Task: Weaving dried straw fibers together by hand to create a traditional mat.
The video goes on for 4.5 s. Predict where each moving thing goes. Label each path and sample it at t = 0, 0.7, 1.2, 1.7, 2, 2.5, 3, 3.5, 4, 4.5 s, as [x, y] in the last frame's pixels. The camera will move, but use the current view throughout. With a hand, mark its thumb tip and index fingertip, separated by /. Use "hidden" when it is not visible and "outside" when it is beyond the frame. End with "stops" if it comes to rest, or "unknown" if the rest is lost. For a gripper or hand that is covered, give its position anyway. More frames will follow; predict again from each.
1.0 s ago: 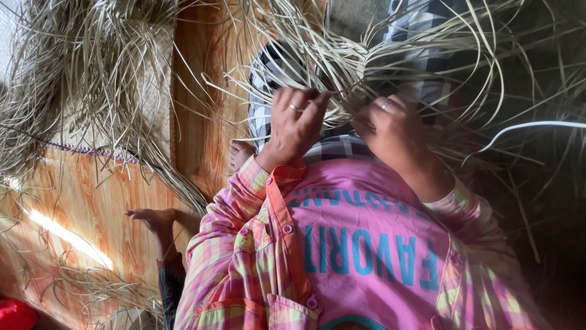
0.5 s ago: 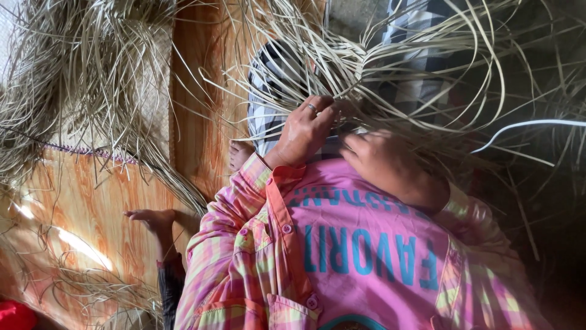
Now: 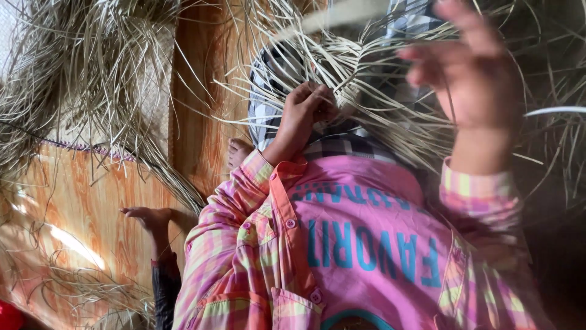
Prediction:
left hand: [324, 89]/[329, 94] [285, 63]/[284, 61] [195, 74]/[192, 60] [337, 90]/[335, 91] [325, 85]/[319, 91] [230, 85]/[237, 94] [227, 100]/[237, 112] stops
right hand: [474, 61]/[444, 10] [359, 145]/[361, 143] [400, 147]/[366, 121] [353, 116]/[349, 109] [354, 128]/[356, 133] [352, 117]/[350, 117] [383, 73]/[368, 74] [386, 74]/[369, 71] [378, 77]/[366, 78] [371, 82]/[354, 86]

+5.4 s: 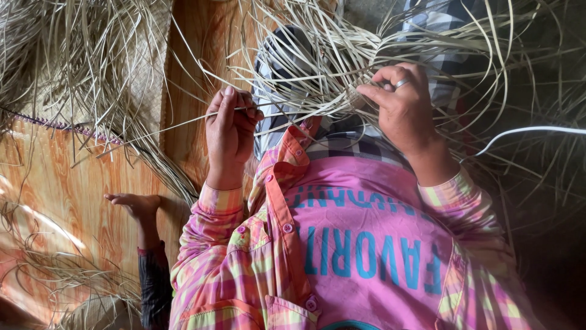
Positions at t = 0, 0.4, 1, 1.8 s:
partly woven straw piece with loose strands: [355, 80] [355, 79] [344, 74] [356, 73]
left hand: [228, 91]/[237, 102] [226, 89]/[237, 104] [232, 88]/[240, 97] [355, 93]/[351, 91]
right hand: [377, 84]/[358, 88] [380, 84]/[357, 88] [346, 73]/[352, 75] [360, 101]/[368, 102]

